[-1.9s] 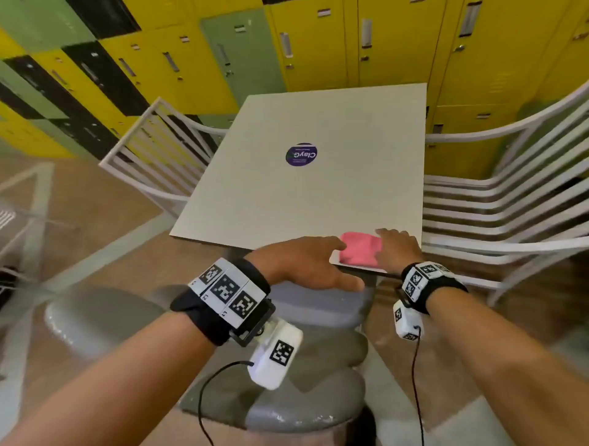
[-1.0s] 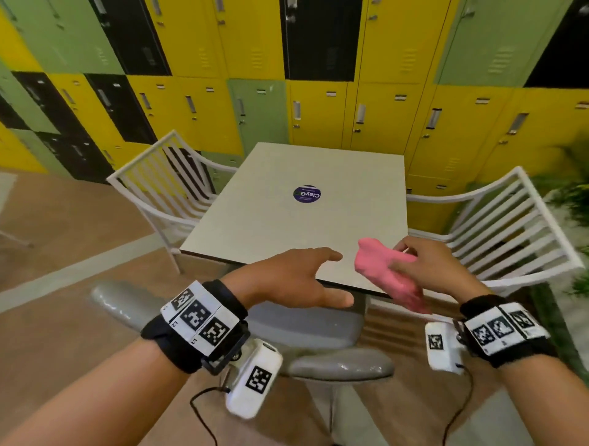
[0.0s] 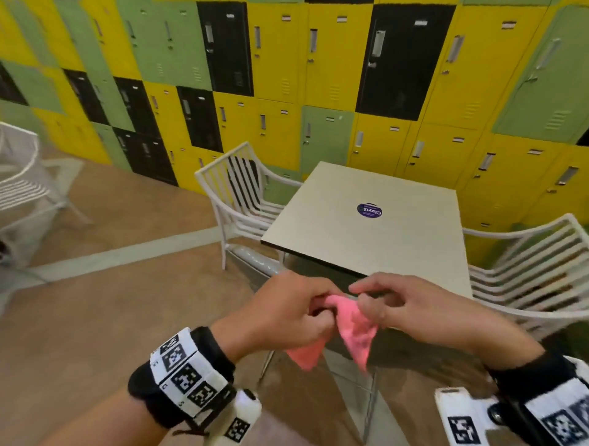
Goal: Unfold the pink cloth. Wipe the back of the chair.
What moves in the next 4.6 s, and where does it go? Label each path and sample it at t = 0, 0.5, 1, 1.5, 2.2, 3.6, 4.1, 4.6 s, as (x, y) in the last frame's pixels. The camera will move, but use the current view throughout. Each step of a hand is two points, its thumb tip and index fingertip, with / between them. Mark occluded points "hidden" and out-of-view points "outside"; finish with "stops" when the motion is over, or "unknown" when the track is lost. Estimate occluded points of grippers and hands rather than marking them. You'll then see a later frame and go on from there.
pink cloth: (342, 329) (212, 296) (156, 213) (184, 209) (197, 212) (236, 209) (296, 254) (286, 249)
left hand: (333, 314)/(346, 307) (267, 310)/(269, 336) (202, 227)/(208, 234) (247, 237)/(255, 248) (245, 235)/(241, 249) (267, 229)/(262, 242) (334, 266)/(326, 287) (263, 234)/(263, 251)
right hand: (353, 300)/(345, 289) (282, 327)/(274, 311) (250, 253)/(260, 240) (267, 254)/(279, 240) (288, 254)/(303, 247) (342, 283)/(355, 266) (371, 306)/(380, 281) (410, 318)/(406, 286)

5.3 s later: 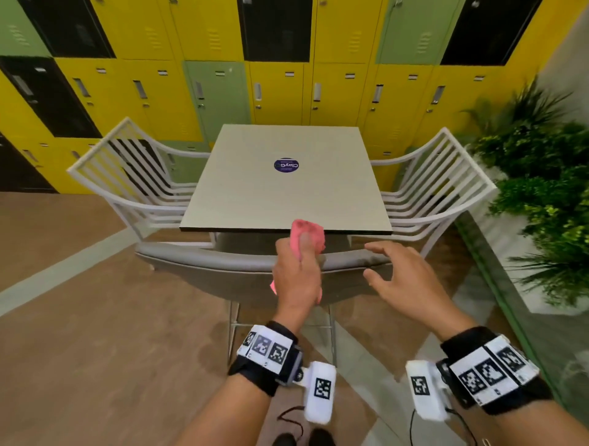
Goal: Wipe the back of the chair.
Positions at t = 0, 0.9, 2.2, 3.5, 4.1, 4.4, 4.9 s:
pink cloth: (305, 243) (362, 260) (417, 245) (267, 265) (120, 239) (181, 249) (183, 237)
left hand: (303, 232)/(303, 246) (391, 233)/(385, 251) (428, 246)/(419, 249) (279, 270)/(284, 258) (125, 232)/(129, 234) (201, 243)/(212, 232) (214, 237)/(214, 254)
right hand: (364, 269)/(366, 242) (422, 251)/(424, 228) (479, 239)/(472, 235) (333, 251)/(333, 239) (215, 265)/(226, 251) (218, 240)/(229, 231) (289, 245)/(297, 238)

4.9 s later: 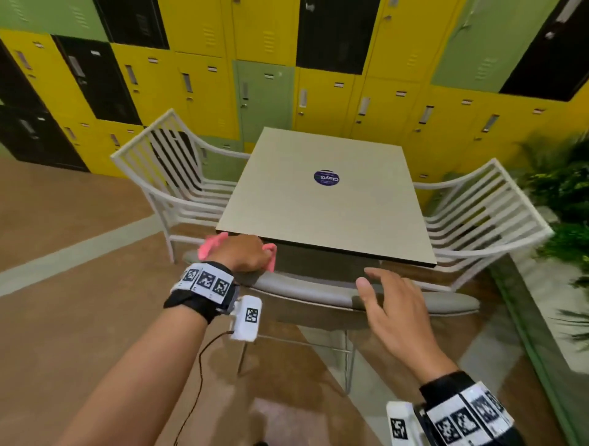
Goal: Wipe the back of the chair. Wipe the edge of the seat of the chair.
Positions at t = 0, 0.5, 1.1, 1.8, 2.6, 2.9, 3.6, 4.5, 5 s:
pink cloth: (237, 250) (474, 277) (344, 296) (165, 280) (183, 290) (204, 296) (192, 288) (206, 288) (251, 308)
left hand: (269, 255)/(265, 273) (489, 285)/(480, 299) (352, 306)/(351, 297) (149, 265)/(158, 266) (181, 267)/(180, 278) (204, 272)/(200, 281) (184, 261)/(184, 272) (195, 264)/(195, 271) (239, 283)/(240, 291)
right hand: (361, 282)/(364, 272) (519, 312)/(508, 303) (393, 293)/(395, 276) (222, 274)/(233, 257) (218, 277)/(228, 261) (216, 277)/(227, 263) (218, 277)/(229, 262) (222, 281)/(229, 256) (285, 271)/(269, 261)

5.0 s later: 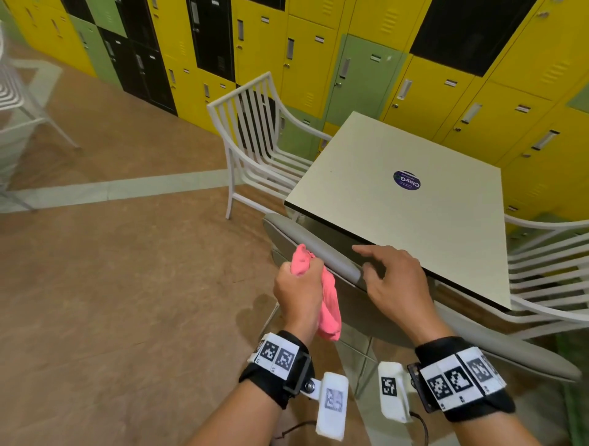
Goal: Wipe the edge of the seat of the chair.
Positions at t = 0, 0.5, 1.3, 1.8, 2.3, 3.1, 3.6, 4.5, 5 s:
pink cloth: (319, 288) (321, 293) (342, 309) (357, 313) (461, 375) (554, 424) (481, 387) (485, 389) (434, 367)
left hand: (315, 261)/(312, 269) (316, 262)/(312, 270) (339, 279)/(333, 284) (349, 285)/(344, 283) (449, 337)/(441, 337) (548, 379)/(544, 383) (471, 348)/(482, 358) (475, 346)/(478, 346) (428, 330)/(434, 333)
right hand: (369, 265)/(355, 249) (392, 287)/(387, 274) (464, 324)/(458, 309) (483, 336)/(473, 320) (492, 337)/(479, 321) (580, 379)/(568, 366) outside (542, 377)/(564, 351) (540, 374)/(564, 348)

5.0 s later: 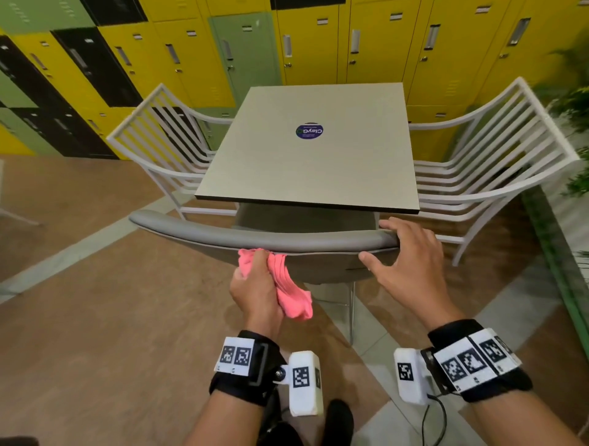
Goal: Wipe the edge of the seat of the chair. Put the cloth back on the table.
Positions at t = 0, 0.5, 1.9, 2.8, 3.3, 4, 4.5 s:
pink cloth: (280, 283) (333, 283) (342, 173) (406, 197) (403, 208) (404, 177) (402, 183)
left hand: (268, 255)/(270, 255) (312, 255)/(315, 253) (346, 176)/(341, 184) (406, 202)/(406, 198) (443, 188)/(418, 201) (383, 179)/(385, 174) (375, 183)/(378, 185)
right hand: (364, 253)/(382, 223) (368, 252)/(389, 220) (486, 255)/(470, 251) (456, 229)/(461, 217) (422, 204)/(432, 178) (428, 175)/(429, 172) (417, 188)/(416, 182)

